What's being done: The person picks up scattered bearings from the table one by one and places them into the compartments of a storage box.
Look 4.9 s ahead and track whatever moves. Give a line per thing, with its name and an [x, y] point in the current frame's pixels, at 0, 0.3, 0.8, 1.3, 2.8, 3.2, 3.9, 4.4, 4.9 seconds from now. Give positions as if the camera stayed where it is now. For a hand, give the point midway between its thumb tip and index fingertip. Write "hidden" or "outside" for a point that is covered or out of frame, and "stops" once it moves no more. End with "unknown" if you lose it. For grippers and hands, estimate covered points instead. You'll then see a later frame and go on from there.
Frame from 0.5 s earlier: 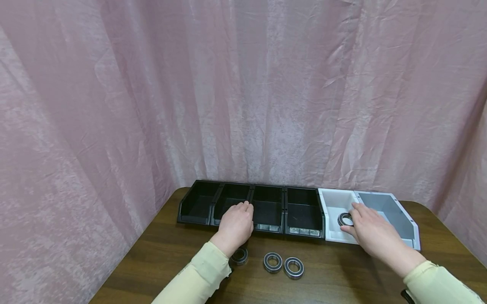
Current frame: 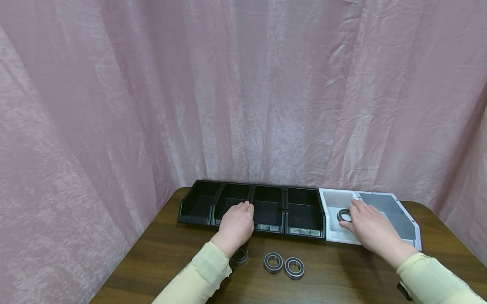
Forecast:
metal ball bearing: [345, 216] [344, 215] [342, 214] [340, 215] [339, 219] [338, 220] stops
right hand: [343, 218] [341, 215] [340, 215] [339, 213] [336, 217] [336, 219] [335, 224] stops

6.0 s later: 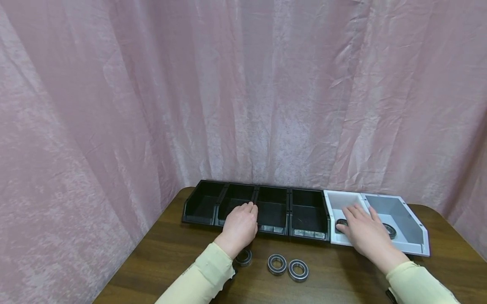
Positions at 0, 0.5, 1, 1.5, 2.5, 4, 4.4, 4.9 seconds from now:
right hand: [337, 217] [335, 224] [330, 231] [330, 235] [319, 249] [294, 268] stops

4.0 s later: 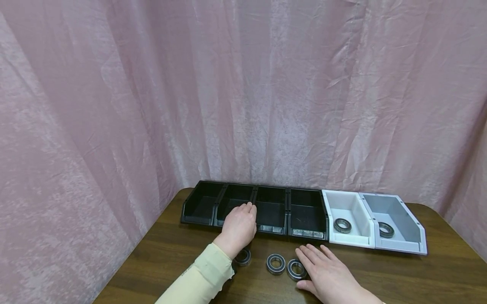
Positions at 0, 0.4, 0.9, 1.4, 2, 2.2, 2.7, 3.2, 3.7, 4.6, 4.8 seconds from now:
metal ball bearing: [298, 269] [298, 269] [298, 269] [298, 269] [299, 274] [300, 275] [303, 273] [309, 262] [316, 253] [321, 233] [321, 230]
right hand: [293, 268] [293, 269] [292, 270] [291, 270] [293, 274] [294, 276] [297, 274] [304, 262] [310, 254] [316, 234] [317, 231]

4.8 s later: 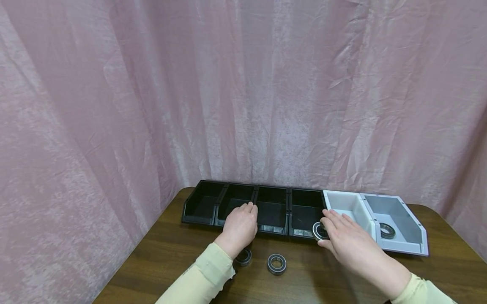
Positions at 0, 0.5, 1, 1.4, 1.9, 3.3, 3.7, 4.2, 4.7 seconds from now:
metal ball bearing: [322, 231] [320, 225] [316, 220] [315, 217] [313, 214] [311, 211] [308, 212] [305, 213] [303, 214]
right hand: [318, 231] [315, 226] [312, 220] [310, 217] [309, 214] [307, 212] [304, 213] [302, 214] [300, 216]

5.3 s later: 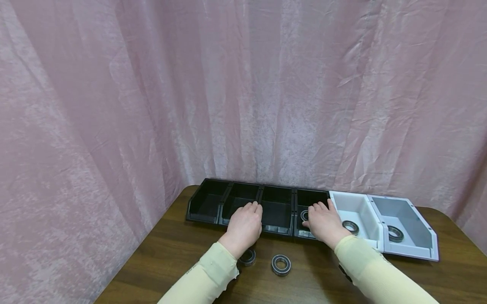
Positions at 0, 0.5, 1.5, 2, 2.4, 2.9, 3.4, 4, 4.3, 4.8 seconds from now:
right hand: [304, 216] [304, 219] [304, 222] [304, 225] [305, 227] [303, 217] [305, 215] [312, 220] stops

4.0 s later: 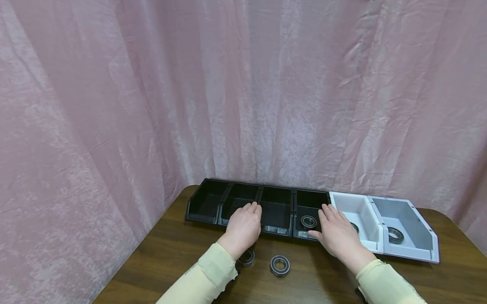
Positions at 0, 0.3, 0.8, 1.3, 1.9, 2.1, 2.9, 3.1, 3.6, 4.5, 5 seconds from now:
left hand: [257, 214] [257, 214] [257, 215] [258, 216] [261, 219] [264, 226] [280, 256] [280, 259] [282, 266] stops

